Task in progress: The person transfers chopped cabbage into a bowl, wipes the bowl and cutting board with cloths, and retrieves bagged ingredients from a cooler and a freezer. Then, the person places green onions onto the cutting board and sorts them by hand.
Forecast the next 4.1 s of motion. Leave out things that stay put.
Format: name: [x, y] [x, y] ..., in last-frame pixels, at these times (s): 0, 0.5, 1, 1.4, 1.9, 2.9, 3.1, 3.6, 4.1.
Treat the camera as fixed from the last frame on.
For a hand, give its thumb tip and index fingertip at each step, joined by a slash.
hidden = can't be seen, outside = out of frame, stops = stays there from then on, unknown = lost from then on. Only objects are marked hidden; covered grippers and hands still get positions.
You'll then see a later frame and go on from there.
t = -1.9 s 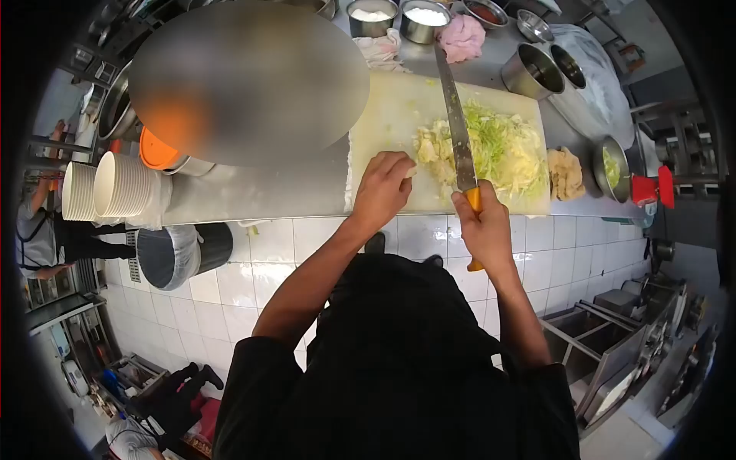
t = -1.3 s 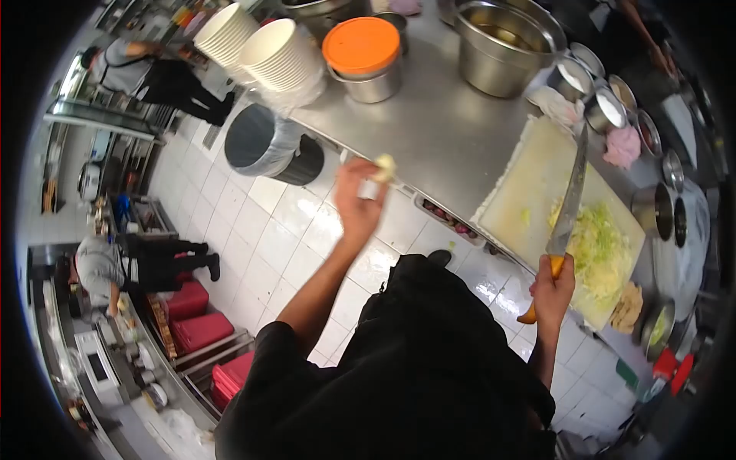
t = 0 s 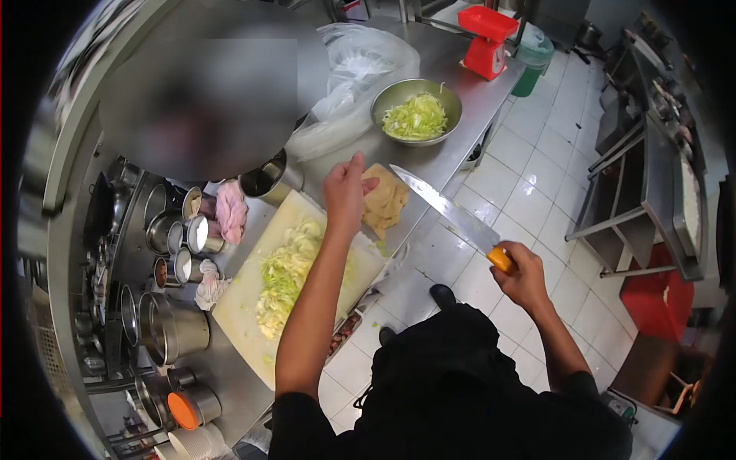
orange-handled knife: [462, 221] [543, 186] [445, 162] [405, 153] [411, 149] stops
steel bowl with shredded cabbage: [416, 112] [417, 113] [369, 285] [376, 391] [388, 322] [380, 333] [375, 337] [373, 341] [372, 343]
pile of chopped cabbage: [290, 276] [290, 276] [290, 276] [290, 276] [290, 299] [281, 312] [281, 318] [273, 339] [277, 319]
left hand: [360, 156]/[365, 167] [407, 133]/[404, 134] [363, 357]/[343, 341] [399, 426]/[385, 423] [404, 352]/[396, 348] [405, 359]/[397, 359] [402, 361]/[392, 361] [399, 366]/[390, 365] [396, 371]/[386, 368]
right hand: [496, 269]/[501, 248] [555, 225]/[562, 208] [482, 181]/[478, 165] [411, 166]/[409, 148] [311, 287]/[294, 258] [283, 298]/[266, 262] [291, 306]/[270, 285] [365, 354]/[343, 349] [260, 310]/[246, 289]

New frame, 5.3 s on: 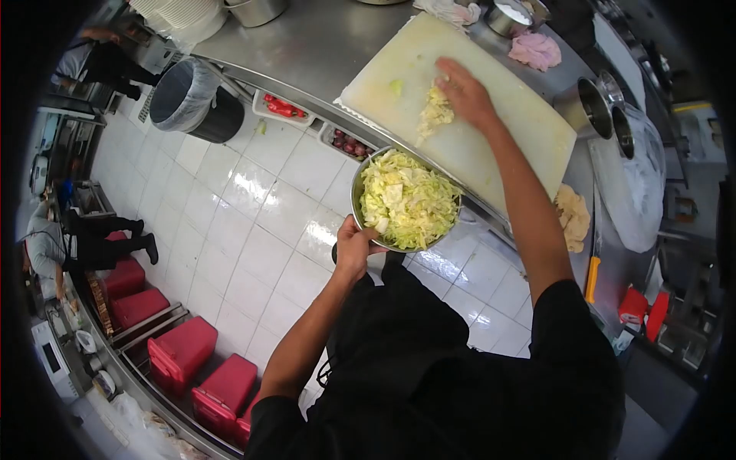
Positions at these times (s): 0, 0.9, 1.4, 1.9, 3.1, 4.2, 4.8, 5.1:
steel bowl with shredded cabbage: [406, 199] [387, 205] [406, 281] [445, 294] [490, 264] hidden hidden hidden
pile of chopped cabbage: [436, 109] [378, 203] [404, 280] [440, 291] [476, 254] hidden hidden hidden
left hand: [375, 232]/[376, 218] [354, 230]/[357, 216] [365, 286]/[372, 276] [408, 300]/[413, 288] [463, 274]/[463, 258] [452, 262]/[449, 269] [314, 260]/[312, 263] [336, 253]/[337, 253]
right hand: [438, 82]/[440, 67] [385, 200]/[380, 185] [424, 284]/[434, 273] [529, 285]/[526, 286] [534, 243]/[534, 242] [482, 273]/[479, 275] [502, 188]/[506, 192] [505, 215]/[513, 220]

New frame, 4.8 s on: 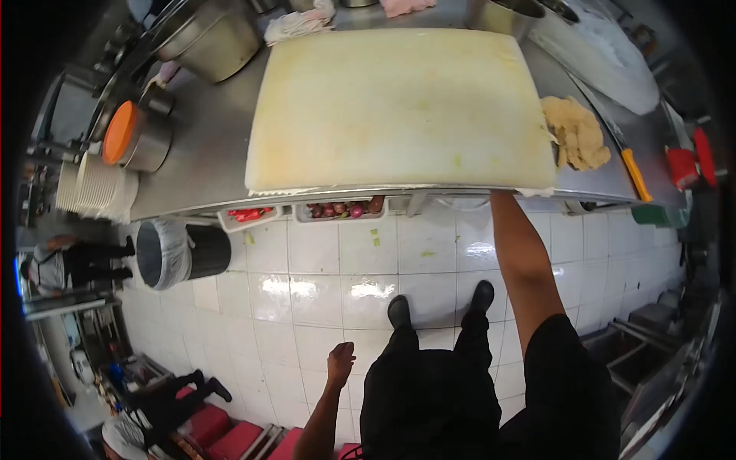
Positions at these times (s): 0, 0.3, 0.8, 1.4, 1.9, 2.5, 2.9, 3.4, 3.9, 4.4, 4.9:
empty steel mixing bowl: hidden hidden [583, 270] [656, 230] [652, 221] [692, 174] [643, 282] [545, 339] [513, 436] [636, 322] [560, 421]
gray cloth: hidden hidden hidden hidden hidden hidden [696, 275] [576, 322] [609, 342] [505, 410] hidden
left hand: [351, 344]/[353, 345] [364, 328]/[367, 326] [518, 296]/[508, 289] [622, 341]/[628, 310] [622, 338]/[620, 316] [692, 244]/[692, 235] [611, 345]/[617, 324] [459, 397]/[470, 383] outside outside outside
right hand: [487, 152]/[494, 152] [509, 177]/[520, 175] [623, 293]/[627, 285] unknown

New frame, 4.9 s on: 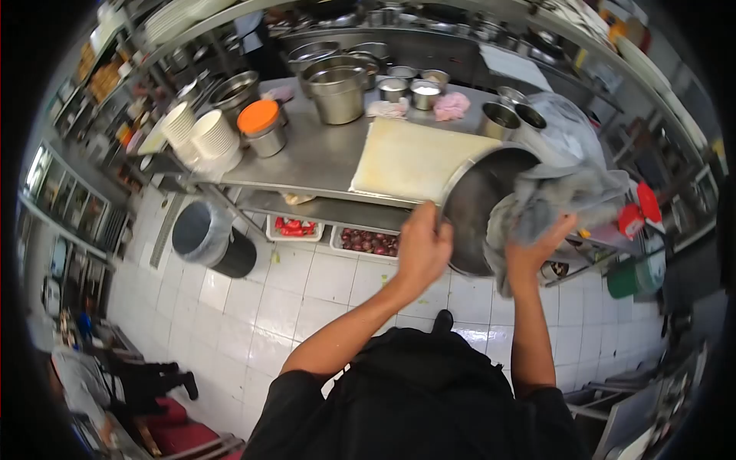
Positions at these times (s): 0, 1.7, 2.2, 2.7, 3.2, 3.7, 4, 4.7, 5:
orange-handled knife: [566, 202] [566, 202] [564, 197] [591, 234] [558, 273] [524, 448] outside [559, 327] [531, 323]
empty steel mixing bowl: [492, 212] [322, 148] [330, 139] stops
tan cloth: [531, 191] [531, 191] [531, 191] [532, 202] [537, 297] [586, 286] [529, 328] [412, 114] [408, 132]
left hand: [444, 223]/[436, 223] [314, 158]/[318, 170] [553, 188]/[545, 180] [562, 196]/[557, 193] [559, 282]/[559, 269] [605, 300]/[606, 293] [556, 330]/[556, 329] [433, 94]/[425, 98] [416, 137]/[412, 126]
right hand: [512, 215]/[545, 203] [680, 104]/[678, 101] [574, 218]/[577, 214] [577, 261]/[578, 262] [526, 304]/[535, 307] outside outside [529, 357]/[532, 357] [505, 351]/[508, 351]

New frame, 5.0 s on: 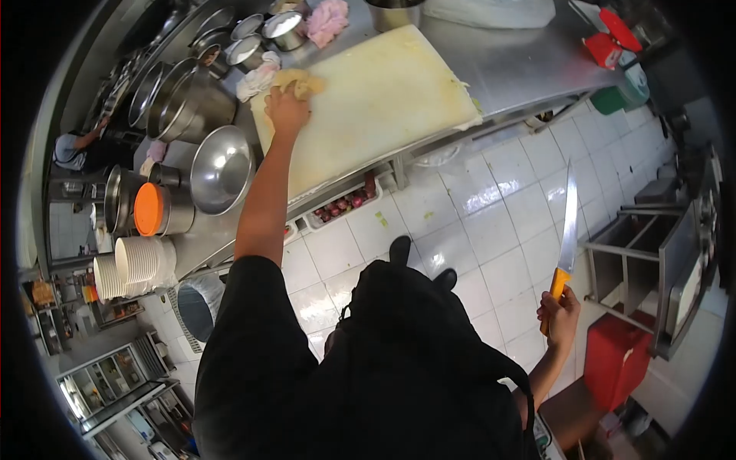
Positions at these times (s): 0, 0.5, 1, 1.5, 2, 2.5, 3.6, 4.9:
orange-handled knife: [566, 253] [606, 269] [613, 303] [617, 301] [618, 323] [607, 363] [590, 313] [565, 239]
tan cloth: [297, 84] [499, 224] [299, 74] [511, 183] [348, 59] [401, 49] [405, 107] [399, 87]
left hand: [307, 90]/[293, 81] [484, 212]/[488, 203] [316, 77]/[297, 73] [495, 169]/[500, 162] [353, 45]/[345, 47] [421, 55]/[413, 55] [416, 127]/[419, 115] [406, 91]/[402, 74]
right hand: [548, 294]/[551, 290] [579, 301]/[581, 298] [584, 323]/[585, 323] [587, 319]/[588, 319] [587, 339]/[586, 340] [575, 373]/[576, 370] [563, 326]/[562, 325] [540, 268]/[542, 269]

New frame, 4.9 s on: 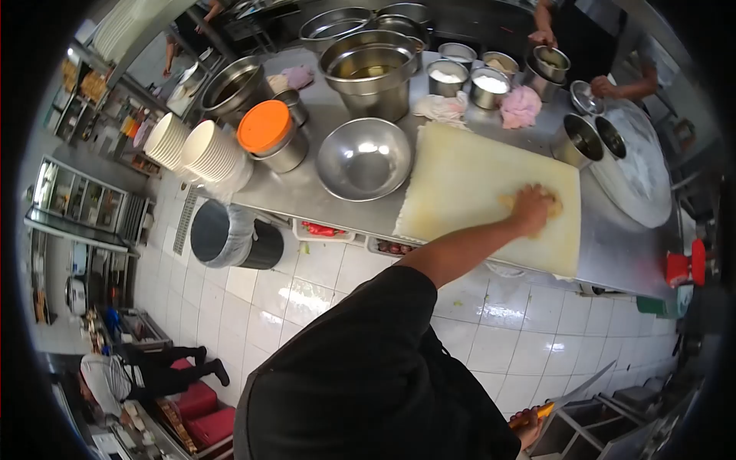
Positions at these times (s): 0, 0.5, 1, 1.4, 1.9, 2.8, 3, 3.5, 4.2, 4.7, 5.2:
orange-handled knife: [566, 398] [593, 287] [595, 304] [631, 283] [626, 246] [627, 252] [627, 252] [627, 252] hidden hidden hidden
tan cloth: [532, 207] [585, 285] [597, 218] [585, 211] [586, 214] [586, 214] [586, 214] hidden hidden hidden hidden
left hand: [542, 221]/[548, 206] [591, 292]/[587, 276] [632, 216]/[629, 207] [609, 240]/[613, 223] [582, 284]/[587, 270] [534, 436]/[537, 430] outside outside outside outside outside
right hand: [537, 407]/[536, 409] [558, 329]/[565, 324] [592, 355]/[600, 343] [633, 318]/[638, 307] [636, 273]/[642, 260] [421, 442]/[417, 441] [394, 449]/[391, 448] outside outside outside outside

